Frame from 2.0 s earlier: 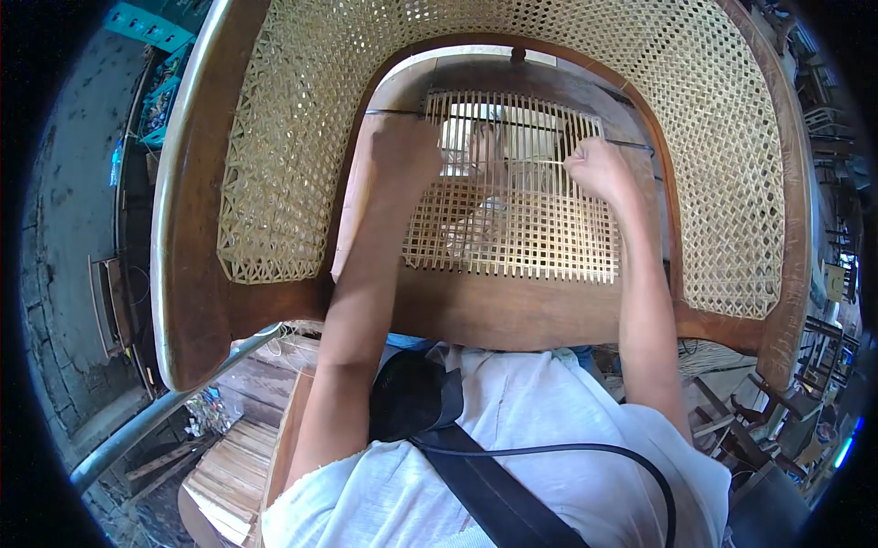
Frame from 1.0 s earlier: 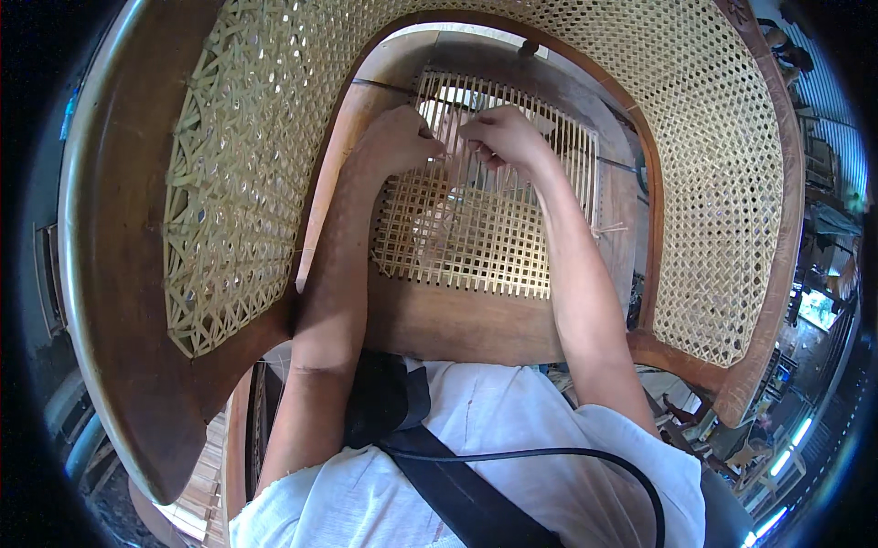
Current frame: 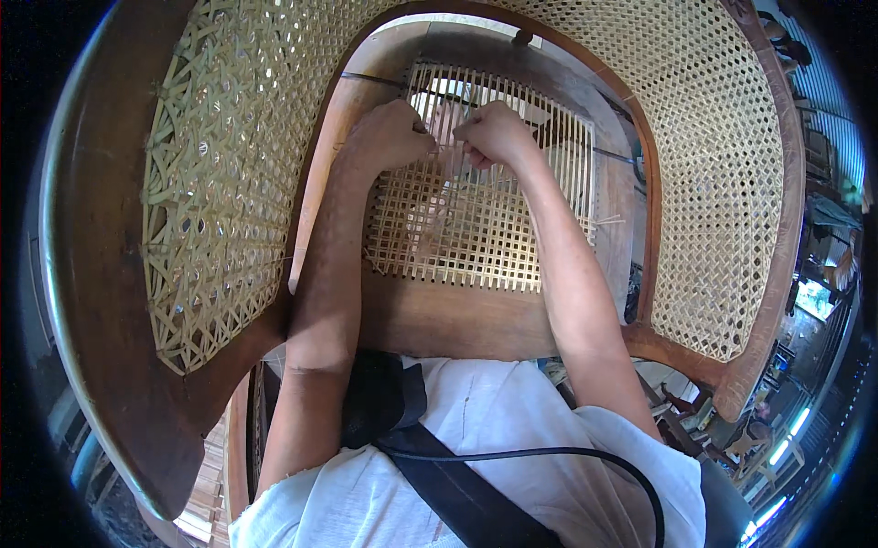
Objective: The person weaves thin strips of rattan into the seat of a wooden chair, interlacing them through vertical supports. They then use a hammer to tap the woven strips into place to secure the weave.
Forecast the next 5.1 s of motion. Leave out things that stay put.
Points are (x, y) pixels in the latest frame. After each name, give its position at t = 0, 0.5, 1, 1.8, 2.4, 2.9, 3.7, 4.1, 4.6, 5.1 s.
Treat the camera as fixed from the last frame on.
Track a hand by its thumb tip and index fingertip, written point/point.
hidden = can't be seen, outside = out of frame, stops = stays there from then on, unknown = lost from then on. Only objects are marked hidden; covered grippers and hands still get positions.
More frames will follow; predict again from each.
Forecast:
thin rattan strip: (444, 148) (455, 148) (451, 147) (461, 149) (464, 151) (481, 151) (445, 149) (503, 160) (560, 172) (588, 189)
left hand: (424, 142)/(412, 139) (435, 146)/(421, 140) (421, 149)/(417, 143) (439, 148)/(432, 143) (441, 147)/(429, 138) (434, 144)/(429, 142) (369, 141)/(367, 136) (381, 155)/(387, 135) (548, 178)/(550, 155) (590, 192)/(581, 188)
right hand: (459, 131)/(468, 146) (466, 132)/(476, 144) (466, 130)/(476, 148) (478, 136)/(481, 147) (486, 138)/(488, 149) (535, 166)/(536, 163) (522, 139)/(516, 132) (610, 173)/(606, 160) (654, 201)/(651, 184) (633, 281)/(637, 275)

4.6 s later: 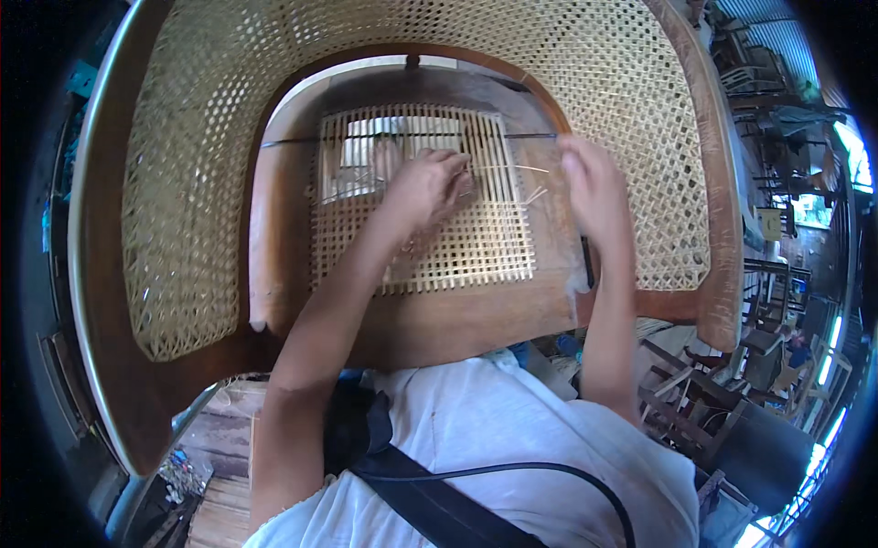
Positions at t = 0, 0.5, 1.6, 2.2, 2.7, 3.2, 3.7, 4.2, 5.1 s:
thin rattan strip: (475, 169) (514, 177) (438, 195) (436, 205) (439, 207) (421, 210) (417, 210) (417, 205) (426, 208)
left hand: (464, 178)/(462, 157) (517, 179)/(509, 178) (389, 242)/(371, 191) (401, 250)/(385, 199) (398, 250)/(383, 201) (357, 252)/(341, 203) (355, 253)/(339, 202) (339, 248)/(311, 205) (395, 248)/(381, 202)
right hand: (565, 160)/(559, 146) (598, 251)/(601, 245) (548, 194)/(557, 201) (549, 207)/(555, 213) (545, 210)/(552, 216) (555, 208)/(560, 215) stops

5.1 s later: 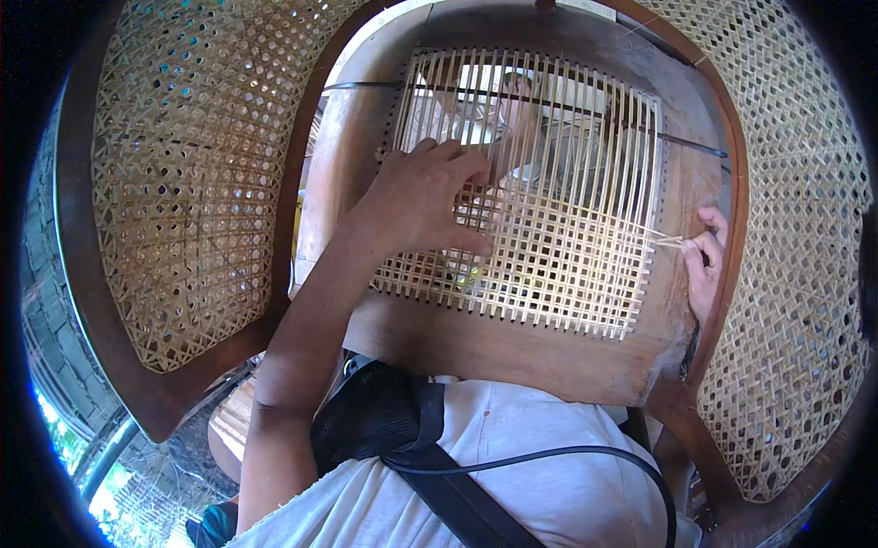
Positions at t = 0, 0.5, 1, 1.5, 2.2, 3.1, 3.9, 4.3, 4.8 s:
thin rattan strip: (532, 196) (534, 198) (542, 196) (526, 192) (527, 196) (571, 205) (530, 198) stops
left hand: (474, 244)/(472, 180) (469, 245)/(473, 175) (481, 181)/(512, 165) (462, 171)/(479, 165) (511, 235)/(483, 193) (568, 246)/(549, 209) (552, 340)/(568, 319) (558, 302)/(571, 291) (637, 246)/(644, 228)
right hand: (690, 244)/(693, 253) (683, 243)/(688, 249) (684, 239)/(690, 250) (732, 356)/(735, 353) (563, 425)/(559, 421) (561, 355)/(563, 345) (564, 361)/(567, 354) stops

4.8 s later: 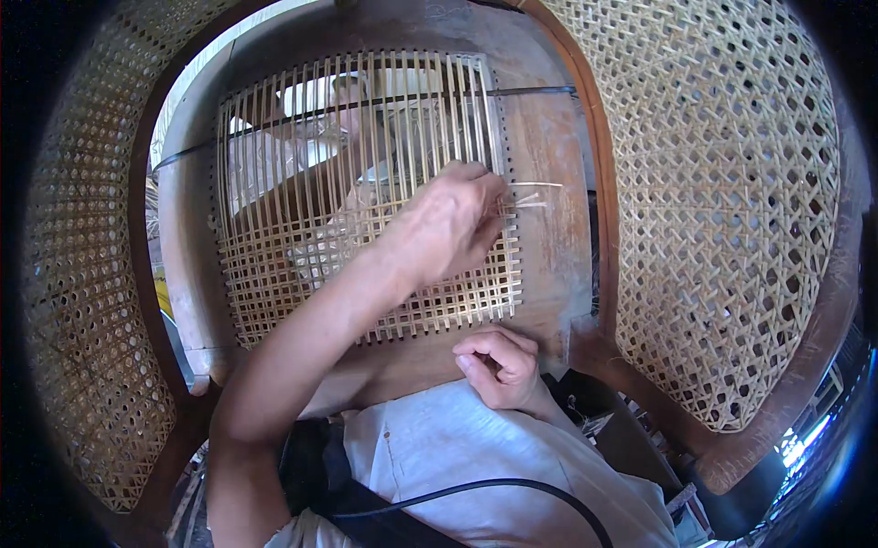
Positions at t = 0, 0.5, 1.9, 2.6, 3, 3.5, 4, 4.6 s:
thin rattan strip: (373, 208) (376, 207) (354, 219) stops
thin rattan strip: hidden hidden hidden hidden (365, 78) (324, 191) (323, 175) (334, 178)
left hand: (495, 218)/(497, 196) (496, 225)/(491, 205) (438, 317)/(428, 267) (365, 212)/(372, 189) (318, 148)/(339, 152) (296, 197)/(291, 204) (293, 186)/(285, 200) (308, 200)/(303, 202)
right hand: (463, 357)/(461, 350) (460, 357)/(457, 351) (475, 350)/(473, 344) (469, 346)/(468, 340) (462, 346)/(457, 341) (348, 162)/(355, 172) (343, 155)/(356, 169) (352, 154)/(370, 168)

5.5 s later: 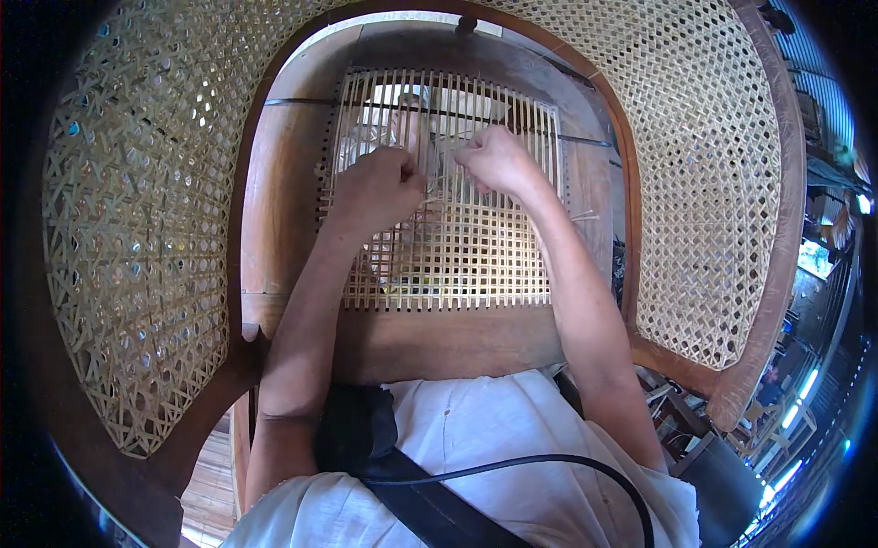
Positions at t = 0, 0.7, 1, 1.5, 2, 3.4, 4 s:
thin rattan strip: (442, 167) (449, 169) (457, 169) (457, 170) (502, 176) (476, 162) (482, 164)
left hand: (416, 181)/(407, 182) (421, 181)/(412, 180) (427, 177)/(419, 175) (431, 176)/(420, 173) (448, 160)/(439, 154) (463, 166)/(448, 166) (462, 169)/(452, 167)
right hand: (458, 152)/(473, 171) (467, 155)/(477, 173) (473, 153)/(483, 171) (479, 160)/(482, 176) (552, 181)/(558, 181) (483, 154)/(496, 170) (492, 155)/(504, 173)

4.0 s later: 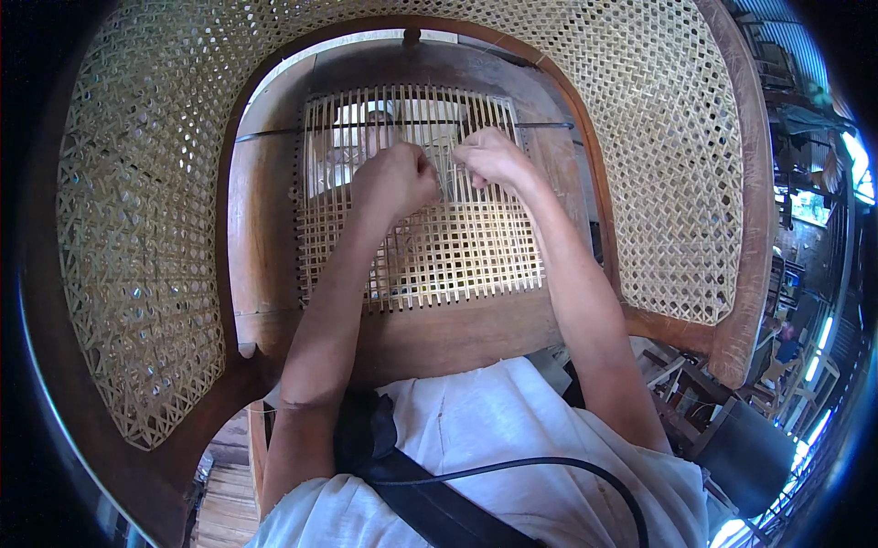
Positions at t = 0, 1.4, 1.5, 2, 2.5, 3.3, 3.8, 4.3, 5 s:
thin rattan strip: (446, 164) (454, 171) (453, 171) (467, 171) (447, 175) (524, 158) (466, 171) (475, 168) (477, 170)
left hand: (426, 173)/(418, 173) (434, 175)/(420, 178) (432, 176)/(421, 176) (443, 185)/(431, 173) (400, 187)/(399, 186) (512, 158)/(508, 164) (456, 169)/(439, 175) (466, 173)/(448, 172) (454, 178)/(446, 179)
right hand: (454, 154)/(469, 170) (468, 155)/(480, 171) (469, 156)/(481, 169) (510, 175)/(512, 173) (497, 169)/(497, 172) (526, 149)/(539, 152) (478, 157)/(484, 167) (479, 155)/(488, 167) (483, 154)/(494, 168)

